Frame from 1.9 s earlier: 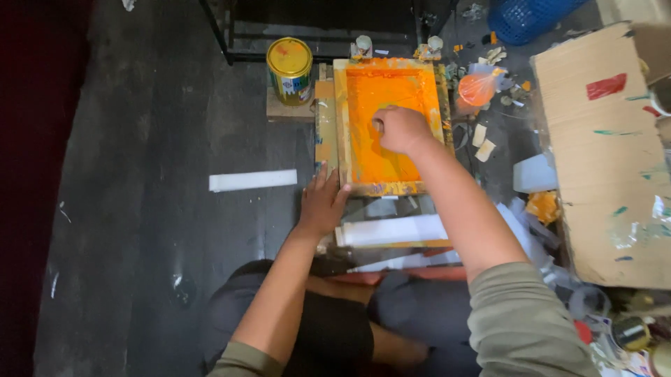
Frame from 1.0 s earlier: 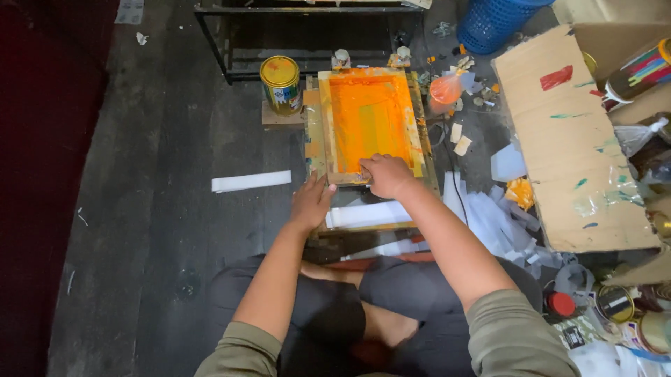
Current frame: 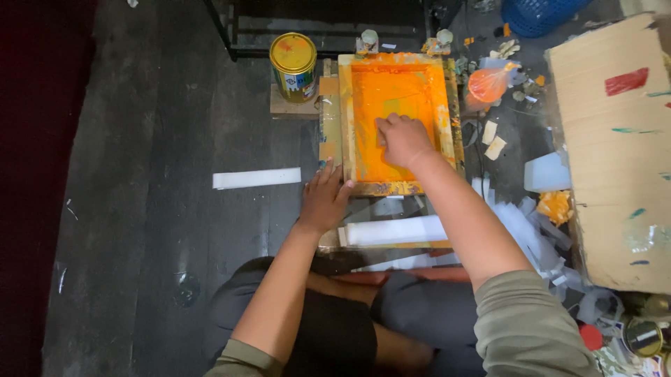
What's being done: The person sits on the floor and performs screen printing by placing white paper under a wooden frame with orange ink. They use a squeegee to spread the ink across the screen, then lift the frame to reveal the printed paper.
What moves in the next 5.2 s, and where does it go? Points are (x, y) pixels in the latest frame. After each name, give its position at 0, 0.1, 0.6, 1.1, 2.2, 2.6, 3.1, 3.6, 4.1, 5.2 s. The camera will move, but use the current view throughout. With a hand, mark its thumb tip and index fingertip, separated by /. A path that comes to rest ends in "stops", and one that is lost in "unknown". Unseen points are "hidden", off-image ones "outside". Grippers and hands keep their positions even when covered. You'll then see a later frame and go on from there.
wooden squeegee: (383, 137) (383, 145) (393, 177) (386, 123) (389, 176) (393, 131) (386, 136) (388, 179) (389, 134) (389, 180)
left hand: (352, 180)/(341, 166) (350, 183)/(341, 169) (353, 193)/(341, 179) (358, 187)/(338, 174) (355, 201)/(340, 186) (351, 185)/(338, 168) (350, 183)/(339, 168) (351, 204)/(338, 192) (351, 185)/(338, 168) (350, 203)/(337, 191)
right hand: (391, 149)/(377, 125) (393, 159)/(377, 129) (407, 189)/(385, 169) (396, 131)/(388, 128) (398, 184)/(387, 175) (401, 138)/(390, 128) (393, 148)/(383, 123) (397, 193)/(384, 172) (395, 145)/(386, 129) (399, 191)/(387, 176)

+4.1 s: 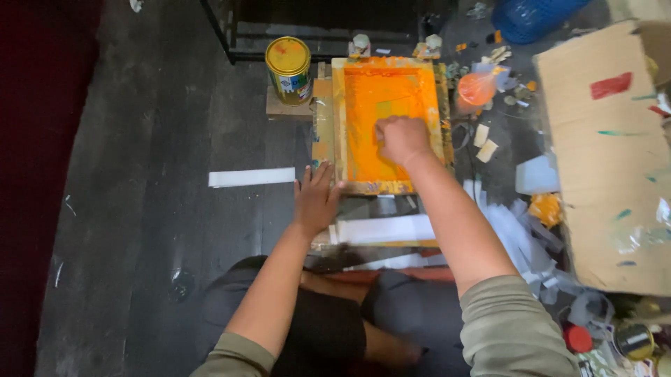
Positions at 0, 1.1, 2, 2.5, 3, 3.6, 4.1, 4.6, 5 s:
wooden squeegee: (381, 134) (381, 178) (379, 152) (383, 175) (382, 128) (379, 134) (379, 135) (383, 172) (384, 169)
left hand: (342, 182)/(331, 167) (341, 199)/(330, 189) (340, 182)/(332, 170) (343, 197)/(334, 187) (342, 181)/(331, 167) (344, 181)/(332, 168) (342, 180)/(332, 166) (343, 186)/(334, 173) (344, 191)/(333, 178)
right hand: (387, 145)/(378, 129) (390, 189)/(378, 175) (387, 167)/(376, 138) (392, 187)/(380, 175) (389, 137)/(378, 119) (382, 141)/(375, 119) (386, 145)/(377, 120) (394, 185)/(380, 161) (393, 179)/(387, 175)

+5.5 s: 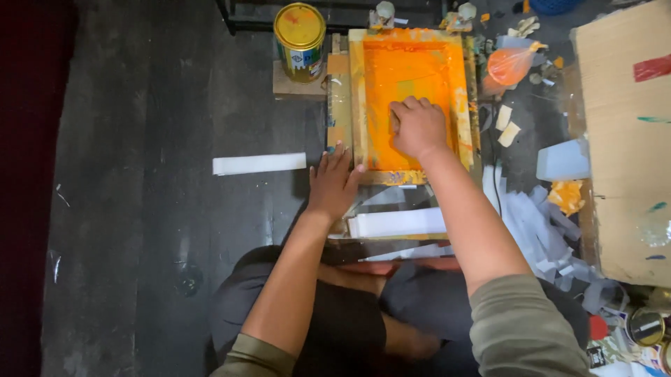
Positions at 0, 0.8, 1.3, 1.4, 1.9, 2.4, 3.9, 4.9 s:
wooden squeegee: (396, 121) (472, 199) (459, 172) (466, 168) (457, 170) (452, 173) (453, 168) (487, 141)
wooden screen frame with orange ink: (410, 105) (410, 105) (410, 105) (410, 105) (410, 105) (410, 105) (410, 105) (427, 96)
left hand: (363, 164)/(349, 150) (357, 187)/(344, 172) (348, 193)/(337, 177) (346, 191)/(338, 176) (346, 186)/(339, 177) (342, 179)/(338, 177) (346, 184)/(341, 180) (350, 193)/(341, 181)
right hand: (402, 132)/(392, 107) (483, 206)/(468, 182) (458, 184)/(451, 159) (468, 184)/(465, 155) (459, 180)/(451, 155) (438, 178)/(444, 155) (437, 192)/(447, 150) (461, 162)/(477, 140)

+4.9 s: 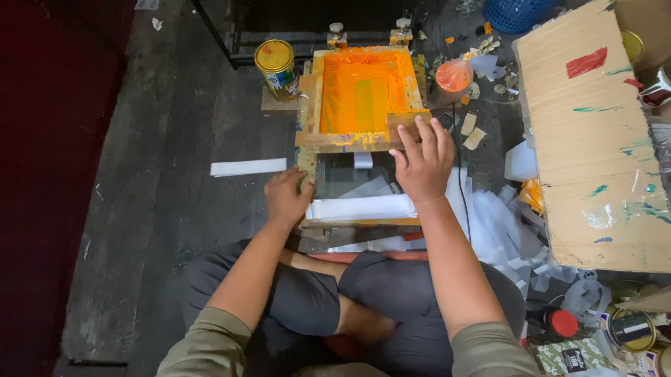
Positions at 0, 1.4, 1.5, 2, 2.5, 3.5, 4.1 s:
wooden squeegee: (405, 128) (403, 131) (402, 136) (392, 156) (401, 156) stops
wooden screen frame with orange ink: (364, 97) (363, 98) (363, 100) (364, 111) stops
translucent white paper strip: (363, 160) (355, 183) (342, 198) (346, 198) (340, 208) (362, 190) (365, 195)
left hand: (310, 183)/(305, 174) (316, 194)/(320, 186) (298, 195)/(304, 191) (299, 185)/(301, 184) (297, 196)/(297, 191) (320, 194)/(320, 186) (343, 208)/(345, 198)
right hand: (390, 148)/(399, 128) (392, 150)/(398, 125) (391, 155)/(396, 128) (388, 173)/(384, 148) (352, 251)/(349, 213) (349, 203)/(345, 207) (353, 200)/(342, 186)

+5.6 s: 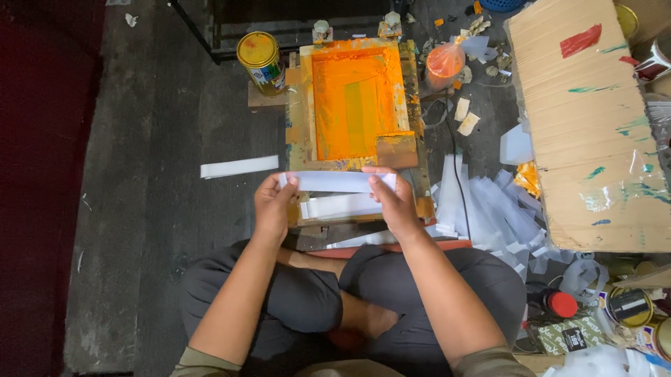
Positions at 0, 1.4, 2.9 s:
translucent white paper strip: (338, 182) (331, 175) (292, 197)
left hand: (295, 180)/(294, 175) (278, 174)/(280, 178) (326, 203)/(326, 198)
right hand: (373, 178)/(366, 171) (388, 169)/(384, 160) (348, 197)/(342, 188)

